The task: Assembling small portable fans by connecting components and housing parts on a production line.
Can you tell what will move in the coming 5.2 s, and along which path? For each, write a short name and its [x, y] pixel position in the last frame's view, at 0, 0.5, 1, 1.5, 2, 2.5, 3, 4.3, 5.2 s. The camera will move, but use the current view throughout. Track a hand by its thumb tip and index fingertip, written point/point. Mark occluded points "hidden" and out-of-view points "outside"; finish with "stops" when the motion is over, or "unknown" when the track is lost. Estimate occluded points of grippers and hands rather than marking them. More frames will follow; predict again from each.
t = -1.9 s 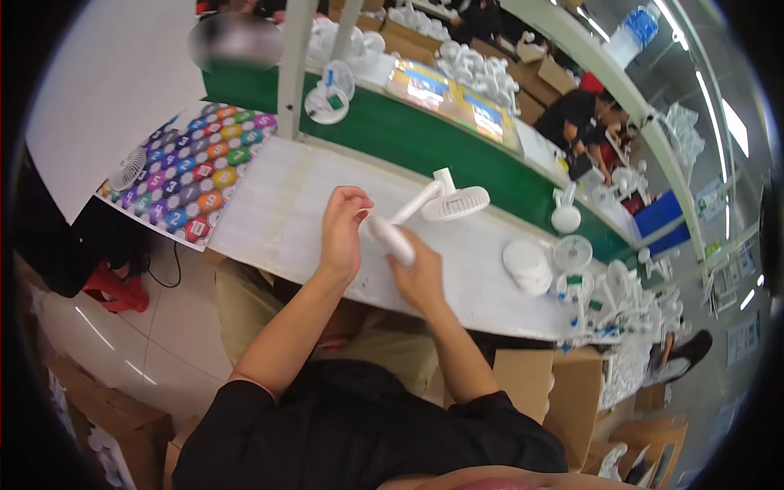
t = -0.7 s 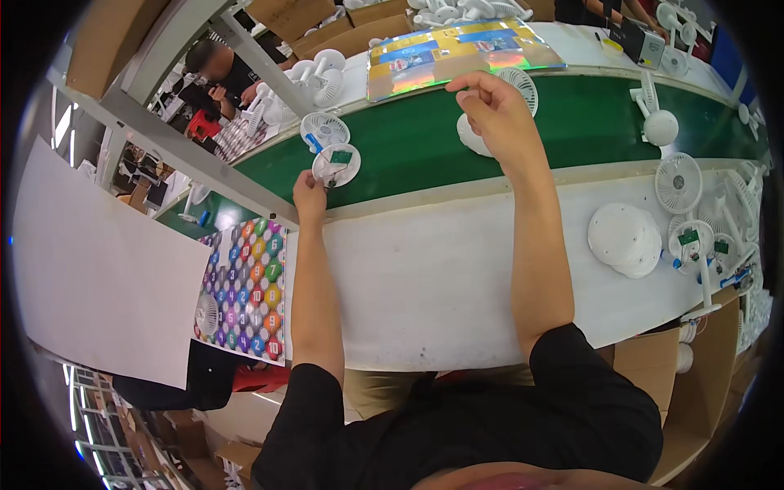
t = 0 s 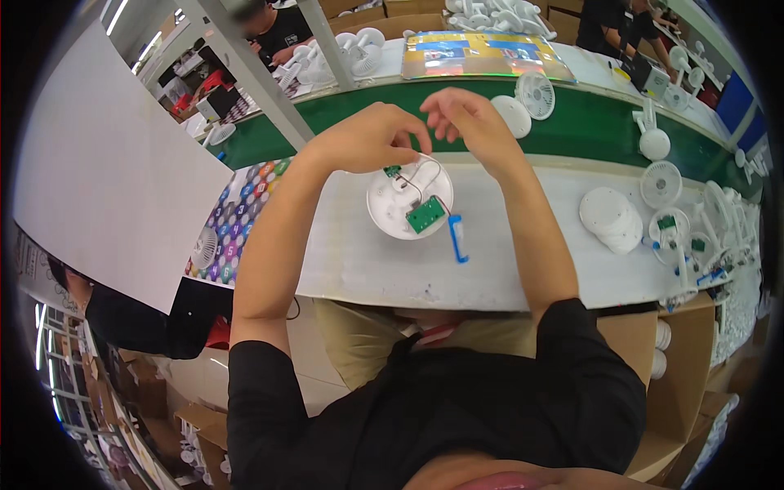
white portable fan: [409, 198] [443, 266] [447, 255] [455, 269] [440, 272] [437, 274] [437, 279] [473, 251] [473, 239]
blue cylindrical battery: [458, 238] [449, 328] [441, 314] [455, 326] [459, 323] [455, 327] [454, 327] [489, 340] [478, 244]
left hand: [401, 149]/[416, 144] [466, 219]/[472, 208] [446, 280]/[440, 266] [437, 262]/[433, 253] [427, 267]/[423, 250] [424, 266]/[424, 258] [415, 272]/[418, 256] [441, 257]/[440, 251] [447, 248]/[442, 241]
right hand: [435, 107]/[424, 108] [473, 254]/[455, 242] [481, 257]/[458, 238] [493, 269]/[500, 231] [448, 256]/[435, 249] [442, 258]/[430, 250] [440, 256]/[432, 246] [496, 329]/[474, 293] [496, 259]/[501, 238]

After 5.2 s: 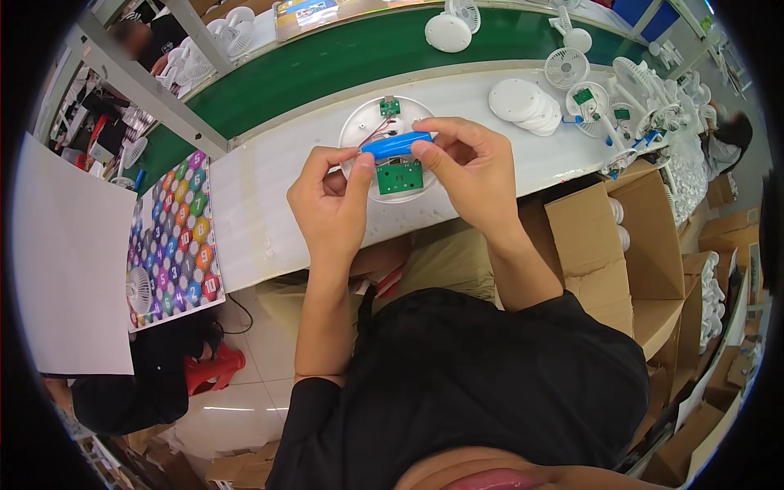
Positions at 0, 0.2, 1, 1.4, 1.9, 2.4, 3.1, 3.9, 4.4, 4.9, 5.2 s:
white portable fan: [388, 145] [386, 142] [371, 147] [368, 170] [397, 189] [380, 179] [386, 199] [378, 189] [400, 223] [407, 230] [415, 240]
round white base cover: hidden hidden [533, 103] [512, 108] [481, 203] [393, 195] [392, 223] [353, 232] [365, 273] [345, 274] [362, 293]
blue cylindrical battery: [396, 146] [392, 148] [369, 148] [365, 172] [399, 199] hidden hidden hidden hidden hidden hidden
left hand: [364, 162]/[356, 157] [368, 161]/[358, 158] [333, 164]/[334, 156] [327, 189]/[315, 162] [357, 216]/[336, 181] [350, 227]/[331, 195] [368, 248]/[345, 214] [300, 199]/[327, 214] [321, 248]/[361, 250] [286, 220]/[333, 236] [314, 254]/[362, 265]
right hand: [420, 155]/[417, 131] [419, 152]/[417, 131] [435, 140]/[424, 119] [509, 100]/[499, 84] [513, 186]/[515, 155] [430, 183]/[432, 153] [415, 226]/[417, 181] [385, 253]/[379, 209] [384, 275]/[355, 222] [378, 299]/[352, 226] [382, 311]/[351, 237]

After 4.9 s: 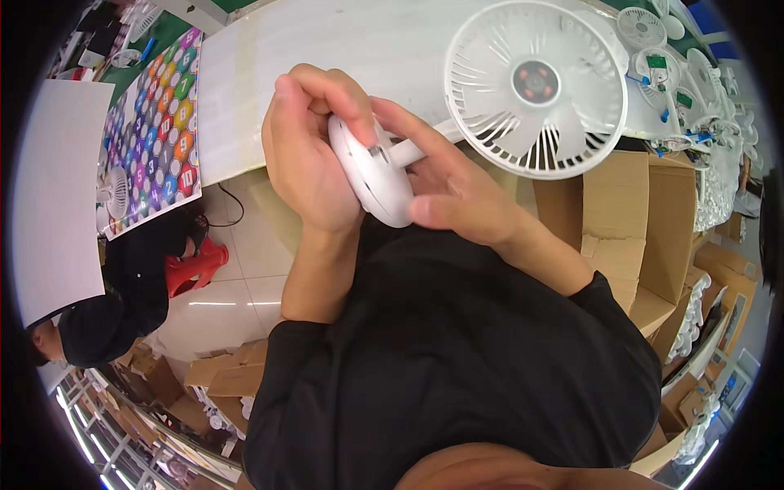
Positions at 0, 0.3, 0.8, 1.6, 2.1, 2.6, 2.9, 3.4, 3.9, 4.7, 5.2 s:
white portable fan: [459, 125] [469, 151] [467, 148] [432, 138] [424, 127] [384, 142] [385, 159] [352, 129] [394, 97] outside outside
round white base cover: [361, 174] [384, 212] [370, 202] [349, 214] [328, 184] [310, 188] [330, 214] [303, 197] [314, 185] outside outside
left hand: [275, 82]/[346, 112] [312, 134]/[386, 162] [303, 107]/[375, 146] [261, 143]/[347, 145] [291, 72]/[322, 92] [266, 107]/[321, 125] [310, 142]/[345, 157] [241, 166]/[296, 127] [289, 143]/[307, 132] [329, 76]/[332, 66] [343, 81]/[348, 73]
right hand: [396, 216]/[374, 107] [402, 235]/[368, 122] [394, 233]/[369, 103] [386, 226]/[366, 85] [367, 201]/[347, 105] [365, 220]/[335, 125] [357, 244]/[327, 133] [346, 206]/[336, 100] [339, 203]/[319, 101] outside [682, 96]/[685, 87]

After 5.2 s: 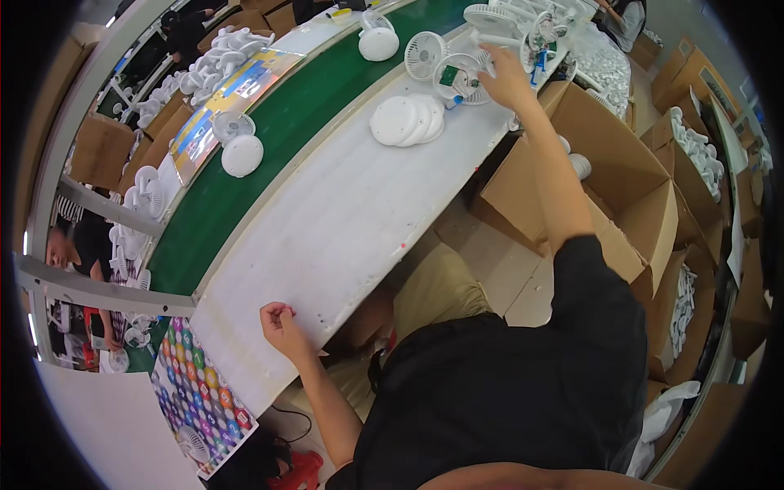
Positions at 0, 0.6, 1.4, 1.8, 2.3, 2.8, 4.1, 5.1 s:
white portable fan: [451, 73] [432, 63] [291, 280] [287, 277] [274, 289] [267, 322] [258, 314] [242, 323]
blue cylindrical battery: [452, 103] [436, 97] [322, 325] [321, 325] [316, 331] [322, 341] [297, 299] [238, 327]
left hand: [286, 313]/[285, 307] [280, 319]/[278, 313] [290, 298]/[261, 286] [278, 290]/[258, 279] [269, 306]/[253, 297] [233, 340]/[223, 340] [244, 356]/[236, 351] [224, 352]/[227, 363]
right hand: [488, 67]/[482, 57] [414, 29]/[410, 28] [248, 263]/[238, 271] [292, 279]/[279, 283] [259, 287]/[259, 287] [236, 324]/[231, 323] [293, 294]/[293, 303] [236, 323]/[226, 322]

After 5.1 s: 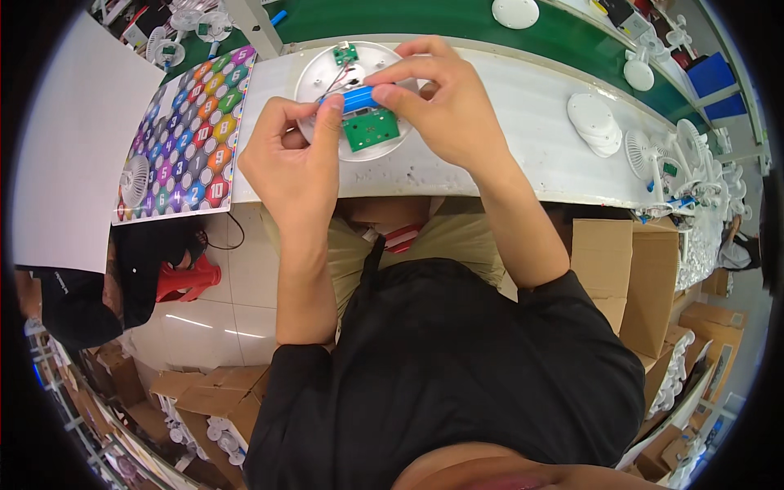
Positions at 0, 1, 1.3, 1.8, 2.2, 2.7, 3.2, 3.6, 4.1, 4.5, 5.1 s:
white portable fan: [356, 100] [378, 97] [362, 106] [363, 136] [337, 141] [351, 163] [363, 177] [341, 151] [391, 181] [388, 190] [428, 196]
round white base cover: [589, 116] [588, 116] [587, 118] [452, 168] [379, 149] [372, 189] [382, 213] [341, 195] [349, 220] [338, 221] [361, 249]
blue cylindrical battery: [353, 100] [341, 99] [350, 103] [365, 138] hidden hidden hidden hidden hidden hidden hidden
left hand: [337, 103]/[321, 117] [292, 118]/[289, 100] [305, 126]/[285, 88] [321, 164]/[293, 130] [335, 192]/[310, 157] [340, 225]/[305, 180] [350, 238]/[325, 195] [285, 159]/[312, 164] [269, 179]/[328, 184] [257, 177]/[314, 171] [286, 234]/[361, 224]
right hand: [385, 92]/[373, 80] [580, 109]/[598, 95] [592, 112]/[602, 92] [489, 171]/[506, 116] [419, 135]/[428, 94] [392, 188]/[405, 134] [383, 220]/[376, 165] [363, 231]/[352, 178] [374, 231]/[349, 157] [370, 244]/[350, 168] [377, 273]/[346, 180]

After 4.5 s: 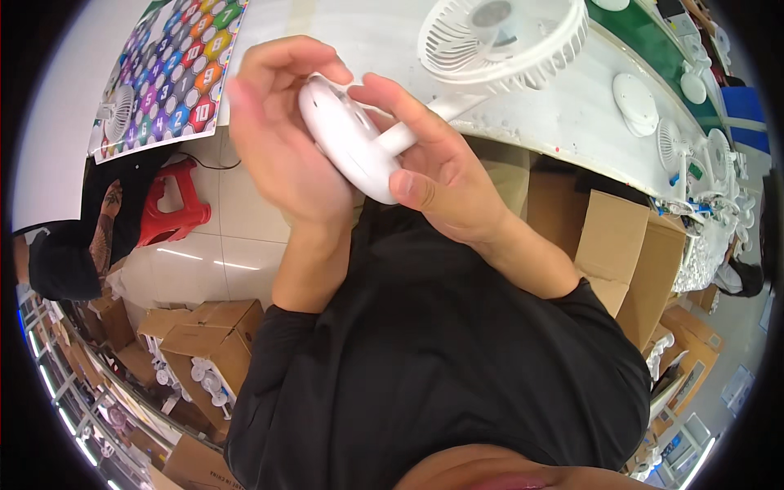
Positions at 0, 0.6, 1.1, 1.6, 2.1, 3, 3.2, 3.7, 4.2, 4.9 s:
white portable fan: [429, 104] [475, 125] [481, 139] [478, 144] [486, 173] outside outside stops
white portable fan: hidden hidden hidden hidden hidden outside outside outside outside [488, 51]
round white base cover: [343, 145] [367, 185] [378, 201] [367, 192] [381, 209] outside outside stops
left hand: [233, 78]/[316, 73] [259, 156]/[377, 150] [268, 123]/[387, 158] [239, 103]/[369, 117] [242, 131]/[372, 97] [399, 84]/[403, 84] [409, 91]/[409, 88] [400, 84]/[400, 83] [496, 24]/outside [437, 19]/[428, 5]
right hand: [383, 180]/[365, 79] [389, 220]/[357, 95] [387, 220]/[370, 86] [383, 244]/[370, 72] [397, 253]/[404, 93] outside outside outside [521, 33]/[499, 7] [533, 75]/[558, 11]

